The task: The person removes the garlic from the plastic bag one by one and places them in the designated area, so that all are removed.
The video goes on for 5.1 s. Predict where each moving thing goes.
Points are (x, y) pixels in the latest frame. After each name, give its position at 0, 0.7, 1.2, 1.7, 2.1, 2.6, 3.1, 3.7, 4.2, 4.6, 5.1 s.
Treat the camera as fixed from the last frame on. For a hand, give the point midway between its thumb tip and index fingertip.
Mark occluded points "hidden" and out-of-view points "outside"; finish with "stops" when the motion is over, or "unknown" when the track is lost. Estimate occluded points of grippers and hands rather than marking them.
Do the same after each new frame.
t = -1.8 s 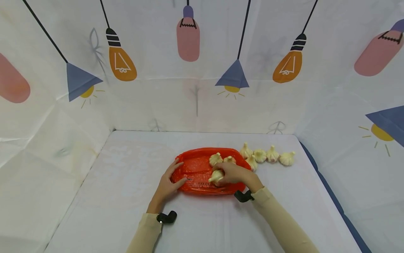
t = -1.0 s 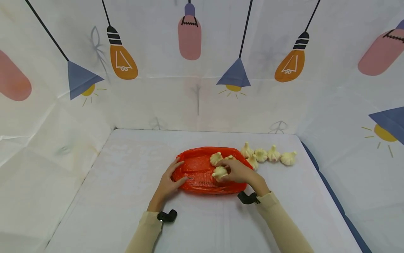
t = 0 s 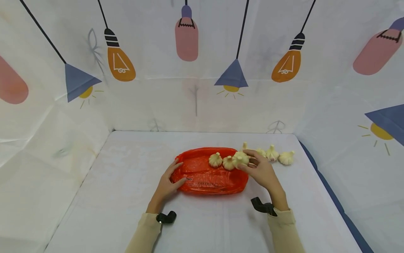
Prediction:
white garlic bulb: (240, 160) (261, 157) (269, 159) (269, 163) (267, 166) (265, 167) stops
right hand: (242, 160) (264, 157) (272, 158) (272, 162) (270, 165) (269, 166) (267, 166) (267, 167) (268, 165) (261, 161) (245, 158)

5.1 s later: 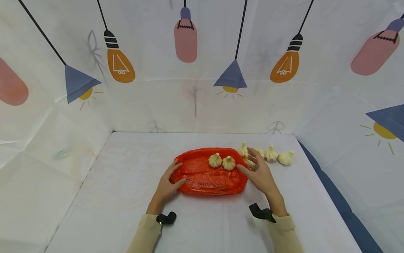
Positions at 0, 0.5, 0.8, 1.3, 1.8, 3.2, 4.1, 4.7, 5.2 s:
white garlic bulb: (215, 161) (215, 161) (215, 161) (215, 161) (206, 163) (205, 163) (204, 163) (205, 158) (213, 153)
right hand: (245, 158) (230, 159) (222, 163) (215, 164) (211, 161) (205, 164) (206, 164) (208, 160) (216, 156)

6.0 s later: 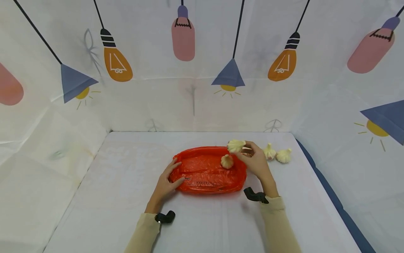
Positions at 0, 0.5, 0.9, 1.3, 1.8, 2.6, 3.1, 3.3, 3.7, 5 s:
white garlic bulb: (235, 146) (251, 147) (261, 149) (268, 152) (272, 156) (275, 162) (275, 166) stops
right hand: (239, 149) (255, 150) (265, 153) (271, 155) (276, 160) (280, 164) (282, 167) (281, 168) stops

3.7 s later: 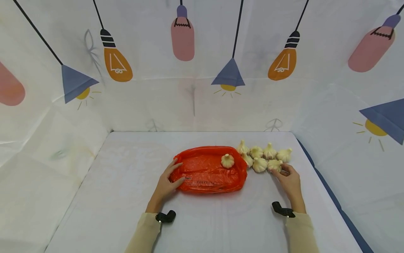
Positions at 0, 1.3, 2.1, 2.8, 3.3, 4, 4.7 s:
right hand: (279, 168) (279, 169) (283, 169) (273, 161) (263, 156) (253, 151) (231, 157)

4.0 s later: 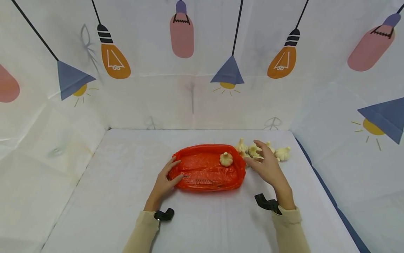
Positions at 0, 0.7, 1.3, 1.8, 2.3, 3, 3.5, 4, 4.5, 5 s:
white garlic bulb: (226, 160) (226, 160) (226, 160) (223, 159) (215, 160) (209, 159) stops
right hand: (251, 150) (230, 156) (225, 161) (223, 160) (215, 159) stops

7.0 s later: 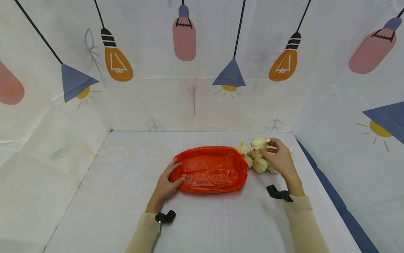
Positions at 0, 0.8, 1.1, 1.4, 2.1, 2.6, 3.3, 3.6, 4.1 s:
white garlic bulb: (259, 145) (280, 151) (284, 154) (284, 157) (289, 159) (293, 163) (292, 167) (290, 168) (288, 169)
right hand: (266, 145) (288, 152) (291, 156) (291, 158) (297, 160) (302, 163) (300, 170) (299, 171) (297, 171)

